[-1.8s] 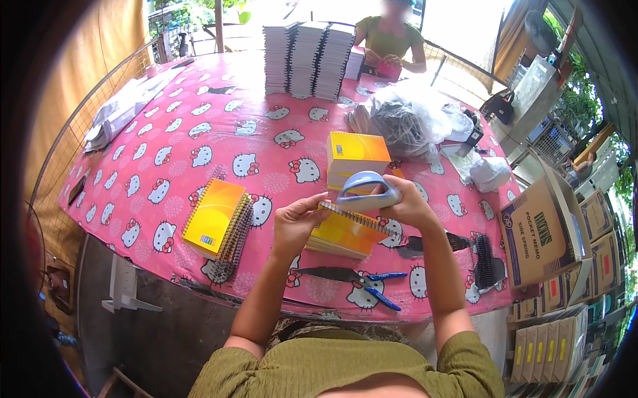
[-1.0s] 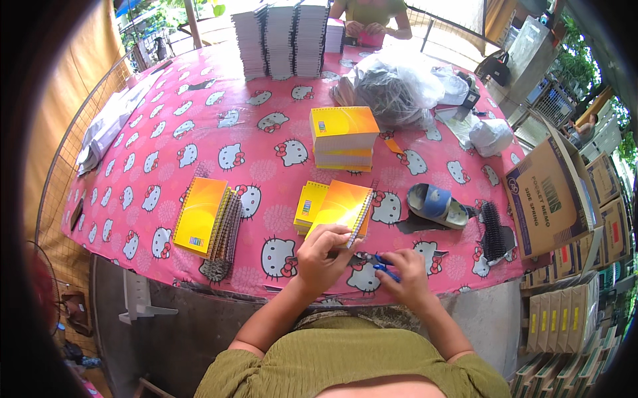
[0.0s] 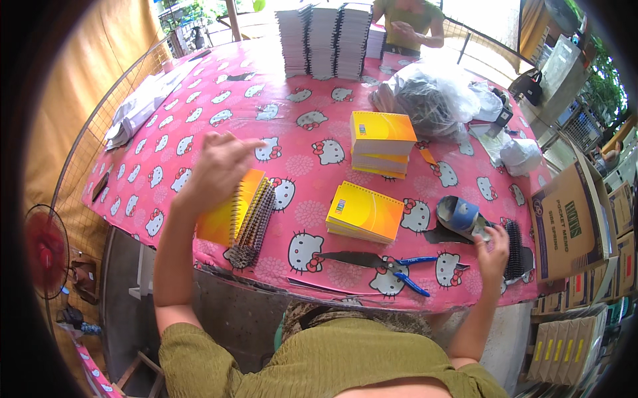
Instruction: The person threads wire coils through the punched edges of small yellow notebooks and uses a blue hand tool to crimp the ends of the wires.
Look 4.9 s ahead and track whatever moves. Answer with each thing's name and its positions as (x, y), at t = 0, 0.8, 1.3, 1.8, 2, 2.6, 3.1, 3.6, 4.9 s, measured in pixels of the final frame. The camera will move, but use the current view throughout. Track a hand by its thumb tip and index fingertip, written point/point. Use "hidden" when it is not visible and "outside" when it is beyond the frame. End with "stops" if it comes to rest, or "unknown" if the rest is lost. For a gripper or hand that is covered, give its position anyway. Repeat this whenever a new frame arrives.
blue slide sandal: (463, 219) (463, 219) (463, 219) (463, 219) (463, 219) (463, 216) (472, 204) (433, 182) (465, 219)
blue-handled pliers: (402, 270) (402, 270) (402, 270) (402, 270) (402, 270) (402, 270) (402, 270) (402, 270) (395, 255)
small yellow notebook: (227, 212) (235, 198) stops
small yellow notebook: (365, 210) (372, 208) (368, 205) (370, 207) (370, 208) (380, 212) (381, 214) (384, 213) (370, 212)
wire binding coil: hidden (483, 229) (425, 215) (418, 219) (416, 220) (432, 240) (411, 223) (387, 206) (387, 214)
left hand: (248, 164)/(254, 140) (394, 197)/(392, 192) (389, 215)/(392, 206) (389, 216)/(386, 204) (384, 219)/(383, 206) (387, 219)/(381, 204) (389, 223)/(383, 203) (364, 203)/(357, 181) (375, 239)/(372, 232)
right hand: (476, 239)/(486, 231) (482, 232)/(485, 225) (421, 222)/(426, 209) (415, 217)/(417, 206) (408, 221)/(412, 212) (472, 236)/(484, 222) (436, 217)/(434, 200) (416, 201)/(413, 183) (395, 270)/(407, 244)

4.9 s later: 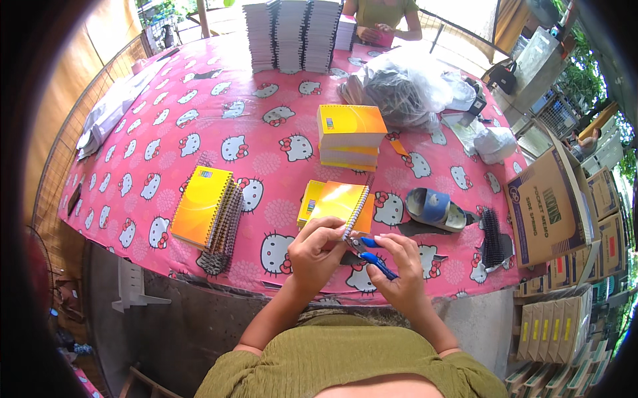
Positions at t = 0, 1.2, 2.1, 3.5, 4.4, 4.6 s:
blue slide sandal: (437, 210) (437, 210) (437, 210) (433, 208) (374, 184) (366, 181)
blue-handled pliers: (368, 252) (390, 259) stops
small yellow notebook: (339, 208) (199, 204) stops
small yellow notebook: (312, 202) (312, 202) (338, 195) (348, 209) stops
wire binding coil: (357, 210) (180, 201) stops
wire binding coil: hidden (485, 226) (394, 205) (396, 225) (359, 209) (353, 203)
left hand: (347, 236)/(343, 229) (182, 202)/(163, 189) (353, 202)/(356, 195) (363, 218)/(358, 203) (347, 208)/(338, 177) (334, 199)/(324, 174)
right hand: (369, 267)/(380, 239) (482, 233)/(490, 229) (394, 217)/(398, 203) (446, 224)/(456, 206) (388, 195)/(391, 181) (379, 191)/(380, 176)

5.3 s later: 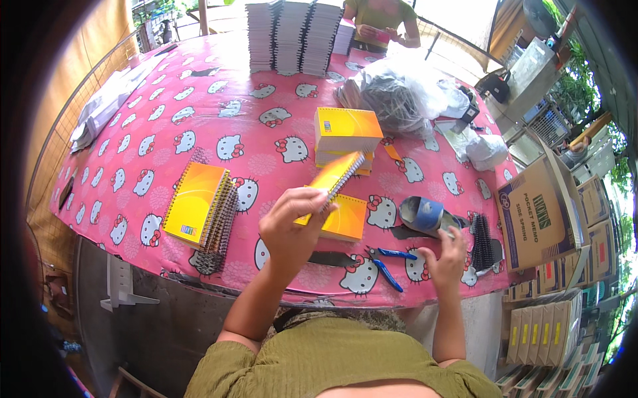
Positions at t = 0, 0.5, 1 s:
blue-handled pliers: (384, 262) (366, 256) (355, 270)
small yellow notebook: (332, 181) (334, 210) (341, 218)
wire binding coil: (345, 176) (353, 213) (356, 223)
left hand: (332, 209)/(327, 200) (341, 240)/(339, 232) (336, 241)/(336, 236)
right hand: (419, 250)/(437, 233) (365, 268)/(374, 244) (368, 267)/(352, 267)

